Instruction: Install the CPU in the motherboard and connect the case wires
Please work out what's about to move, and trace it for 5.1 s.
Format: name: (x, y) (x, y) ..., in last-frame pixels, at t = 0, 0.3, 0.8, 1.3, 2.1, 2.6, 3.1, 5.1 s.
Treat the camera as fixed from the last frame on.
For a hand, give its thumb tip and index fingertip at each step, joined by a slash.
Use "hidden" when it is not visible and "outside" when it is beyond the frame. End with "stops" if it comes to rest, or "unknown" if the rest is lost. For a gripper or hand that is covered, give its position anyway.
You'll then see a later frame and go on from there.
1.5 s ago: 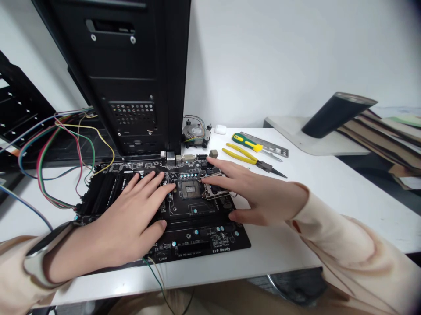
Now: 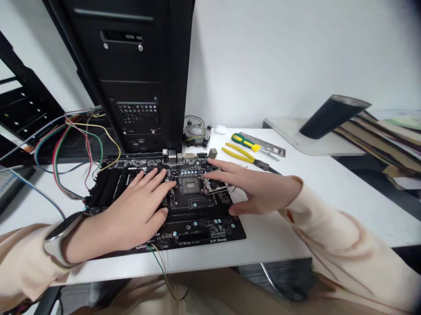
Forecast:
thin green and yellow wire: (166, 283) (166, 283) (166, 283) (157, 285) (168, 279) (164, 280) (162, 259) (288, 65)
left hand: (163, 204)/(173, 183) (166, 203)/(172, 184) (149, 239)/(152, 241) (145, 243)/(140, 251) (145, 239)/(140, 256) (142, 236)/(136, 254) (146, 229)/(154, 242) (125, 232)/(150, 222)
right hand: (229, 210)/(205, 175) (224, 203)/(205, 171) (193, 201)/(180, 195) (150, 243)/(159, 251) (154, 240)/(163, 253) (148, 242)/(157, 253) (146, 233)/(144, 227) (341, 98)/(331, 99)

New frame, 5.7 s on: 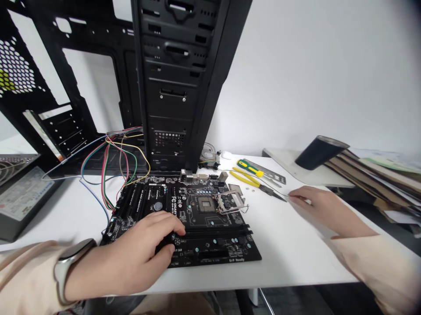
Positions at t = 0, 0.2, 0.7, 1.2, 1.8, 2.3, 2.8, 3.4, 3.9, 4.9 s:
left hand: (165, 241)/(185, 237) (170, 250)/(187, 253) (169, 252)/(186, 228) (169, 257)/(189, 228) (185, 236)/(193, 208) (182, 234)/(193, 208) stops
right hand: (292, 195)/(288, 199) (287, 194)/(281, 191) (252, 191)/(247, 187) (235, 178)/(231, 184) (231, 189)/(227, 193) (231, 192)/(228, 191) (237, 185)/(230, 191) (235, 209)/(221, 182) (234, 187)/(234, 197) (240, 184)/(230, 189)

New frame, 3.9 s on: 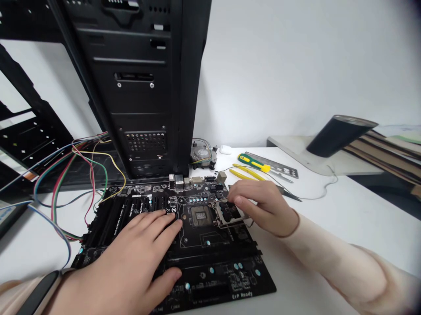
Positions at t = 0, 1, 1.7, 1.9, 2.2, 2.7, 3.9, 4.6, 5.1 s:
metal CPU socket load plate with lever: (230, 213) (228, 211) (201, 215) (201, 215) (203, 215) (210, 210) (228, 212) (228, 210) (223, 212)
left hand: (170, 261)/(183, 224) (170, 262)/(183, 225) (172, 272)/(190, 227) (173, 269)/(189, 227) (174, 267)/(188, 228) stops
right hand: (232, 196)/(233, 208) (238, 193)/(227, 198) (216, 216)/(201, 202) (216, 216)/(209, 212) (222, 214)/(231, 227) (233, 209)/(211, 193) (239, 195)/(236, 206) (239, 197)/(229, 199) (232, 226)/(214, 193)

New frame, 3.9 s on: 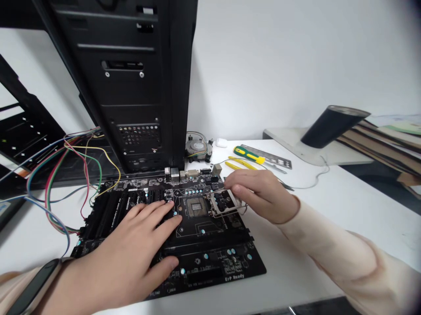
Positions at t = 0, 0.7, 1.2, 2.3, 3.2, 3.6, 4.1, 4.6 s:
left hand: (170, 253)/(182, 220) (170, 254)/(182, 220) (171, 254)/(185, 218) (174, 256)/(190, 216) (177, 276)/(187, 222) (180, 278)/(189, 223) (183, 284)/(191, 228) (182, 274)/(191, 233)
right hand: (231, 185)/(230, 196) (232, 187)/(222, 189) (225, 214)/(207, 183) (211, 203)/(211, 200) (204, 241)/(205, 221) (203, 243)/(201, 217) (202, 247)/(199, 217) (201, 236)/(199, 221)

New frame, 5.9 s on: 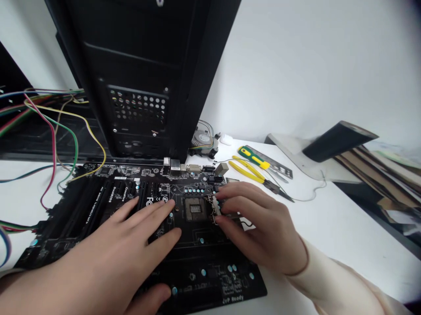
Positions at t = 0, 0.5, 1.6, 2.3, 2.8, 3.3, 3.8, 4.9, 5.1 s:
metal CPU socket load plate with lever: (225, 210) (214, 220) hidden hidden hidden (224, 211) stops
left hand: (156, 275)/(182, 236) (160, 275)/(185, 235) (158, 276)/(182, 237) (160, 273)/(180, 233) (159, 272)/(180, 233) (158, 273)/(182, 232) (170, 276)/(176, 236) (108, 191)/(125, 186) (106, 199)/(122, 200)
right hand: (220, 213)/(223, 218) (196, 240)/(194, 205) (195, 234)/(193, 209) (190, 231)/(190, 214) (194, 227)/(194, 210) (235, 205)/(225, 207) (237, 194)/(225, 196) (230, 192)/(222, 193) (230, 191)/(223, 193)

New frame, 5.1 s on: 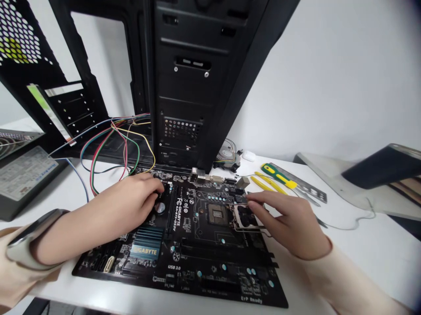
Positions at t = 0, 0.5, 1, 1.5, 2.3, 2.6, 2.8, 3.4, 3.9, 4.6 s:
silver coin cell battery: (160, 208) (160, 208) (160, 207) hidden hidden hidden (162, 198) (278, 191) (273, 212) (280, 208)
left hand: (154, 192)/(161, 196) (151, 199)/(157, 207) (140, 203)/(155, 211) (138, 205)/(154, 211) (137, 203)/(146, 210) (140, 201)/(146, 208) (141, 201)/(148, 204) (151, 203)/(159, 191) (159, 202)/(164, 181) (161, 207)/(173, 186)
right hand: (252, 200)/(245, 202) (248, 195)/(244, 198) (162, 212)/(166, 208) (158, 212)/(161, 209) (157, 210)/(160, 210) (157, 211)/(160, 207) (162, 203)/(163, 200) (282, 194)/(283, 196) (277, 213)/(280, 223) (276, 184)/(276, 187)

